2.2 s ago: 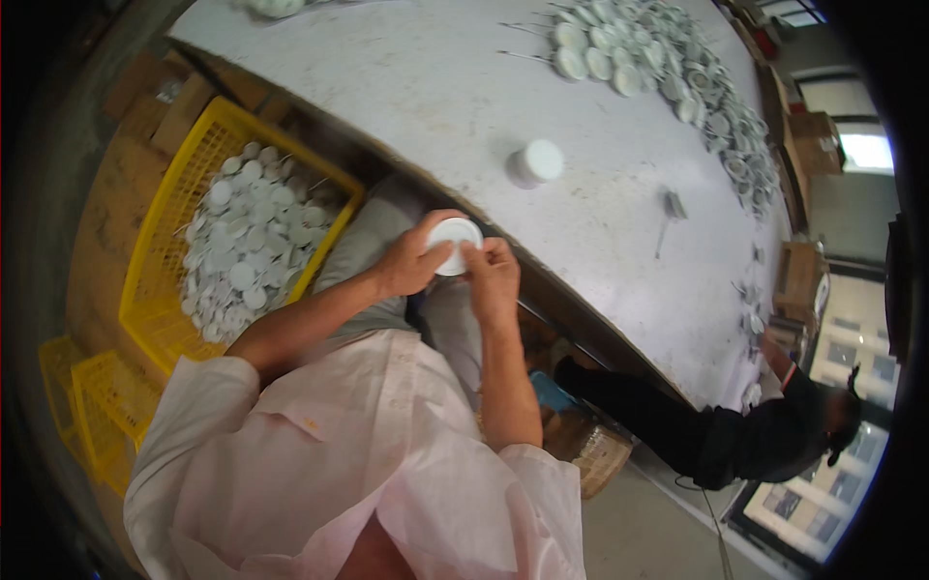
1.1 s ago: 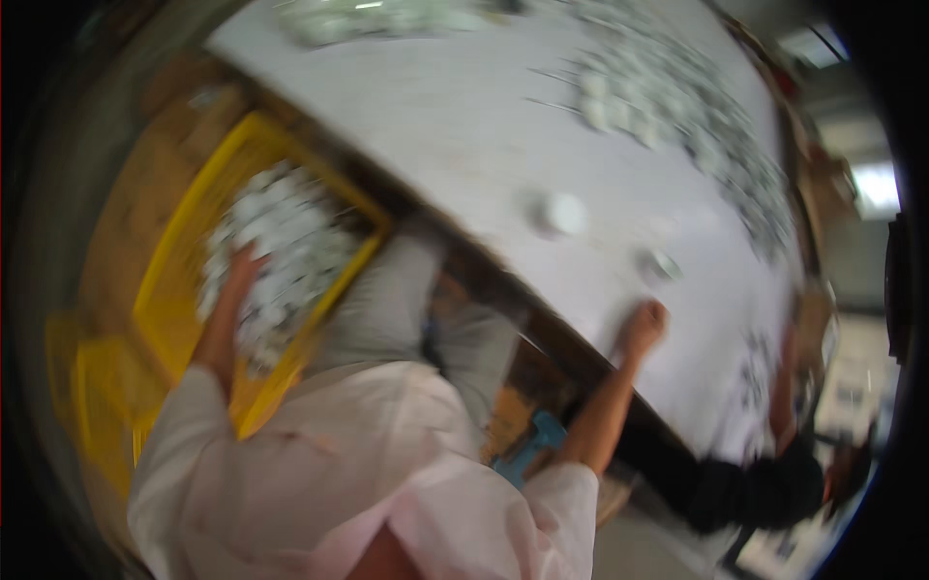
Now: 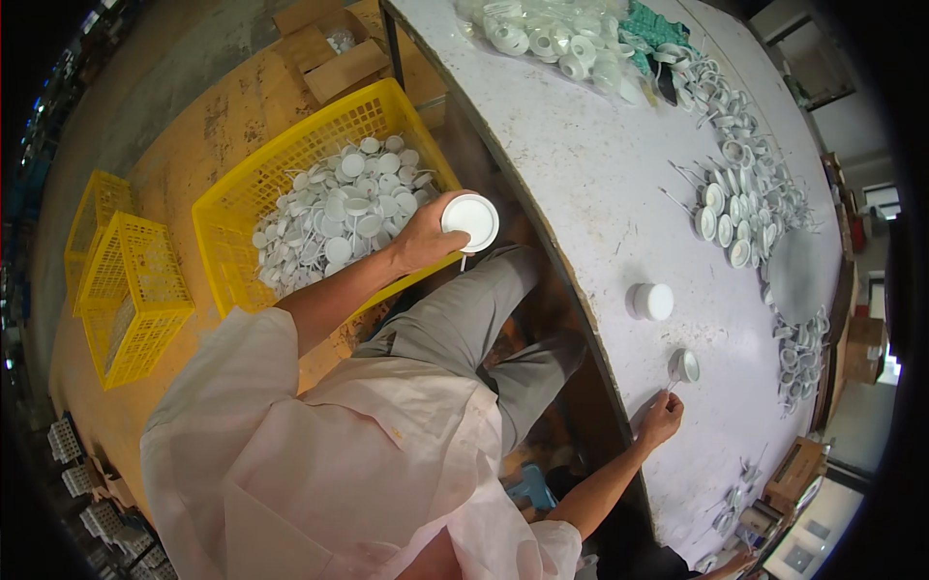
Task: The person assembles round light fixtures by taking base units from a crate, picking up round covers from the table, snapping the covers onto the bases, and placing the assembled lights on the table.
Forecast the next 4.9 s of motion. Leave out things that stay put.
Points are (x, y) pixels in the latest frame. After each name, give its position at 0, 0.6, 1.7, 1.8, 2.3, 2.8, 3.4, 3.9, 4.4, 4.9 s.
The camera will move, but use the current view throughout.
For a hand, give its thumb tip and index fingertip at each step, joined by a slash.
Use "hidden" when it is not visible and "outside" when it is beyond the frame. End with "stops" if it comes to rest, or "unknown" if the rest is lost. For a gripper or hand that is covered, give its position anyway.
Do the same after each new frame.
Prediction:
white round light fixture with wire: (470, 222) (638, 383) (735, 433) (751, 447) (763, 473) hidden hidden hidden hidden hidden
white round light base with wire: (684, 365) (684, 365) (684, 365) (684, 365) (684, 365) (681, 370) (561, 317) (542, 321) (563, 323) (572, 331)
thin white round cover: hidden hidden hidden hidden hidden hidden hidden (667, 319) (637, 339) (569, 330)
left hand: (468, 237)/(476, 199) (550, 347)/(568, 321) (549, 370)/(562, 360) (550, 367)/(561, 358) (533, 358)/(540, 351) (563, 395)/(578, 373) (558, 353)/(568, 300) (541, 353)/(548, 300) (553, 355)/(572, 299) (568, 355)/(579, 308)
right hand: (667, 395)/(669, 400) (534, 376)/(537, 369) (695, 453)/(685, 454) (730, 457)/(724, 459) (693, 426)/(690, 425) (656, 390)/(657, 393) (663, 336)/(655, 350) (672, 329)/(664, 338) (638, 352)/(633, 353) (580, 341)/(580, 344)

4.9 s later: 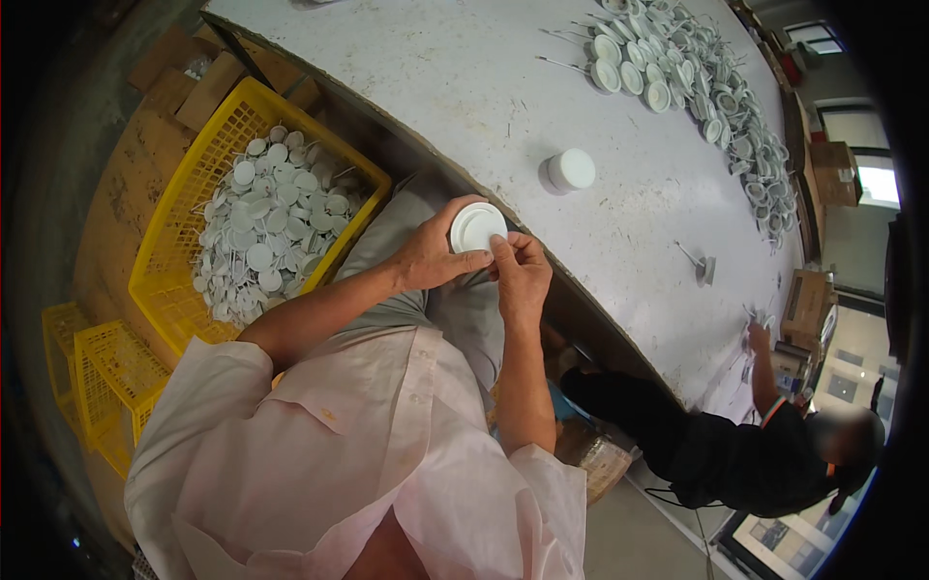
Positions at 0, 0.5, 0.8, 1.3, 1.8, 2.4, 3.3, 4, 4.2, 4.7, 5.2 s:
white round light base with wire: (478, 231) (478, 237) (450, 221) (238, 215) hidden hidden hidden hidden hidden hidden hidden
white round light base with wire: (705, 270) (705, 270) (705, 270) (703, 266) (694, 262) (493, 225) (461, 243) (485, 233) (484, 228) (489, 238) (502, 239)
thin white round cover: (479, 231) (477, 237) (447, 221) (237, 215) hidden hidden hidden hidden hidden hidden hidden
thin white round cover: hidden hidden hidden hidden hidden hidden (586, 207) (550, 227) (540, 240) (487, 235) (486, 239)
left hand: (485, 256)/(481, 204) (480, 244)/(484, 209) (443, 226)/(449, 192) (238, 218)/(234, 208) (279, 224)/(280, 215) (496, 263)/(489, 205) (473, 275)/(469, 221) (479, 263)/(477, 202) (479, 257)/(478, 198) (488, 255)/(491, 207) (485, 245)/(491, 210)
right hand: (497, 236)/(500, 240) (492, 235)/(502, 245) (513, 232)/(520, 233) (688, 258)/(683, 274) (665, 285)/(663, 288) (524, 251)/(528, 254) (598, 215)/(597, 217) (562, 234)/(556, 234) (550, 240)/(545, 238) (498, 239)/(512, 245) (498, 239)/(512, 255)

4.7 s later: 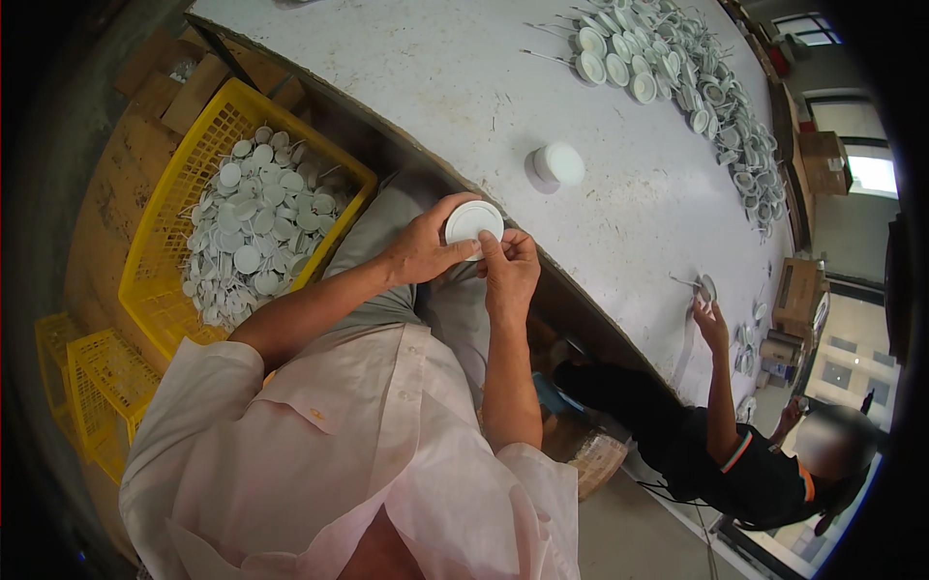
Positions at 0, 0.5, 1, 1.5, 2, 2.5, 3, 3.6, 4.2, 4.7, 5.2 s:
white round light base with wire: (473, 229) (478, 232) (483, 226) (487, 228) (489, 201) (225, 196) hidden hidden hidden hidden hidden
white round light base with wire: (705, 289) (705, 289) (705, 289) (705, 289) (705, 289) (696, 248) (579, 212) (445, 222) (468, 228) (467, 220) (476, 229)
thin white round cover: (473, 229) (473, 233) (470, 234) (474, 235) (475, 216) (220, 200) hidden hidden hidden hidden hidden
thin white round cover: hidden hidden hidden hidden hidden hidden hidden (564, 165) (559, 212) (521, 230) (470, 231)
left hand: (475, 249)/(477, 201) (472, 239)/(477, 204) (470, 238)/(475, 210) (482, 225)/(485, 219) (478, 226)/(480, 195) (219, 195)/(213, 191) (487, 256)/(490, 206) (463, 260)/(454, 206) (472, 264)/(468, 204) (468, 255)/(462, 203) (475, 243)/(470, 203)
right hand: (485, 233)/(499, 238) (485, 232)/(499, 248) (482, 233)/(496, 249) (484, 237)/(497, 252) (597, 238)/(592, 241) (675, 259)/(676, 269) (551, 270)/(551, 273) (579, 173)/(573, 192) (563, 227)/(560, 224) (534, 236)/(526, 237) (487, 234)/(495, 238)

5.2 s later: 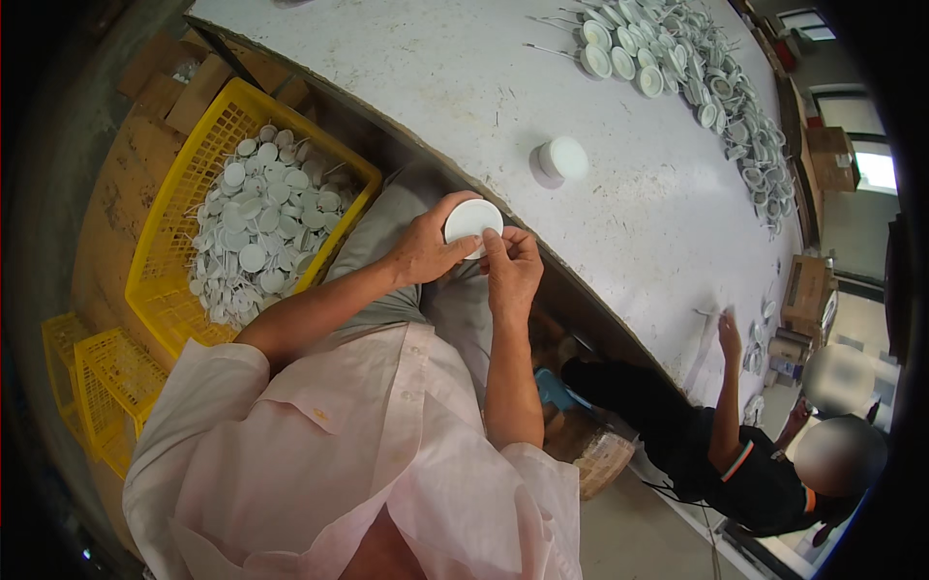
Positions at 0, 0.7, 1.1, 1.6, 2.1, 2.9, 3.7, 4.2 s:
white round light base with wire: (473, 228) (375, 180) (222, 212) hidden hidden hidden hidden hidden
white round light base with wire: hidden (704, 233) (701, 239) (584, 244) (464, 236) (466, 233) (470, 225) (468, 233)
thin white round cover: (473, 228) (363, 185) (220, 214) hidden hidden hidden hidden hidden
thin white round cover: hidden hidden hidden hidden hidden (556, 204) (473, 225) (471, 232)
left hand: (478, 240)/(473, 200) (362, 172)/(360, 160) (221, 222)/(215, 213) (454, 270)/(461, 241) (474, 270)/(467, 216) (477, 267)/(474, 212) (481, 244)/(480, 206) (466, 232)/(473, 205)
right hand: (491, 231)/(499, 235) (610, 228)/(607, 231) (681, 267)/(683, 273) (572, 307)/(570, 300) (578, 220)/(571, 230) (556, 218)/(558, 216) (486, 272)/(483, 238) (470, 268)/(471, 240)

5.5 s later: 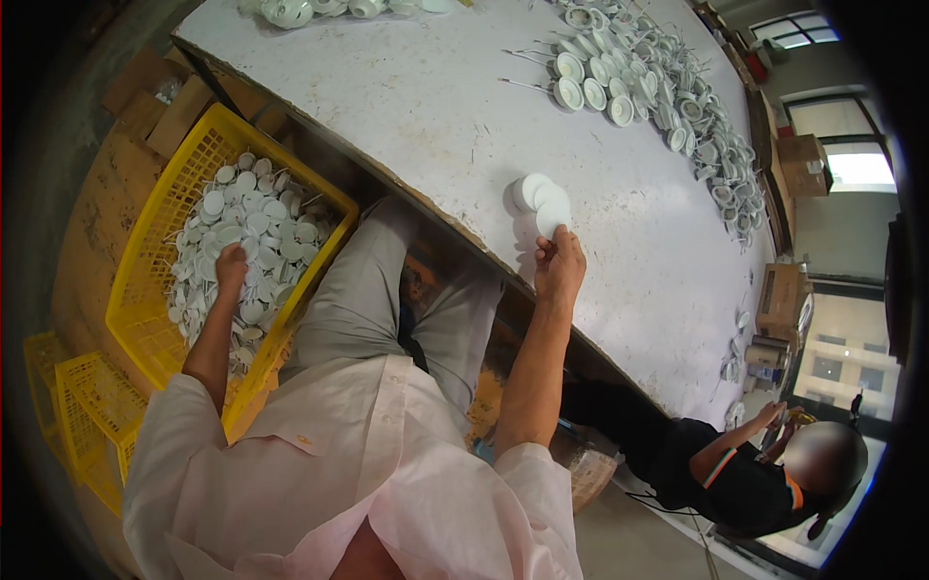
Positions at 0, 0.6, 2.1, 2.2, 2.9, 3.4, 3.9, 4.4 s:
white round light base with wire: hidden hidden (687, 284) (687, 284) (678, 285) (568, 273) (476, 257) (463, 280)
thin white round cover: (553, 217) (532, 238) (509, 298) (506, 300) (542, 313) (560, 320) (513, 320) (489, 286)
left hand: (242, 252)/(240, 245) (456, 267)/(457, 253) (492, 284)/(497, 282) (492, 286)/(499, 284) (475, 307)/(484, 300) (534, 295)/(523, 264) (477, 276)/(475, 245) (458, 304)/(466, 253)
right hand: (562, 225)/(554, 234) (548, 250)/(535, 248) (515, 303)/(519, 290) (512, 303)/(516, 290) (663, 296)/(660, 306) (564, 320)/(560, 313) (518, 325)/(507, 316) (501, 306)/(502, 293)

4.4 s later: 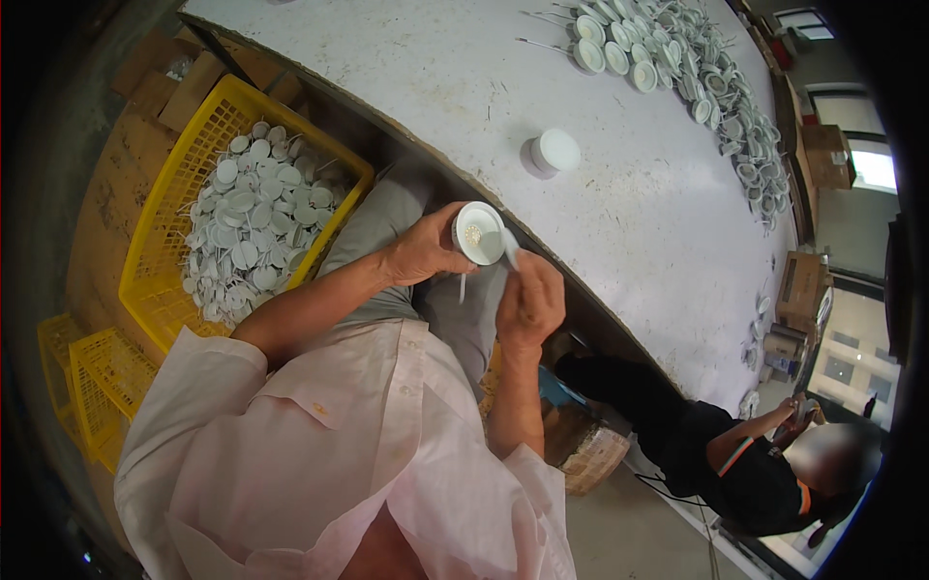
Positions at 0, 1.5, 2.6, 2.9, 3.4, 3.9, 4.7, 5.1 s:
white round light base with wire: (479, 233) (323, 160) hidden hidden hidden hidden hidden hidden
white round light base with wire: hidden hidden hidden hidden (710, 285) (666, 263) (516, 248) (504, 252)
thin white round cover: (508, 246) (327, 162) hidden hidden hidden hidden hidden hidden
thin white round cover: hidden hidden (532, 198) (508, 239) (683, 297) (650, 290) (561, 300) (507, 254)
left hand: (475, 264)/(486, 213) (326, 157)/(327, 154) (452, 204)/(458, 197) (494, 238)/(493, 237) (465, 248)/(473, 246) (503, 274)/(506, 268) (509, 272)/(519, 237) (495, 278)/(509, 231)
right hand: (520, 268)/(521, 254) (569, 206)/(586, 200) (546, 213)/(534, 211) (514, 244)/(507, 249) (693, 293)/(689, 298) (654, 296)/(645, 300) (558, 313)/(559, 297) (502, 289)/(514, 259)

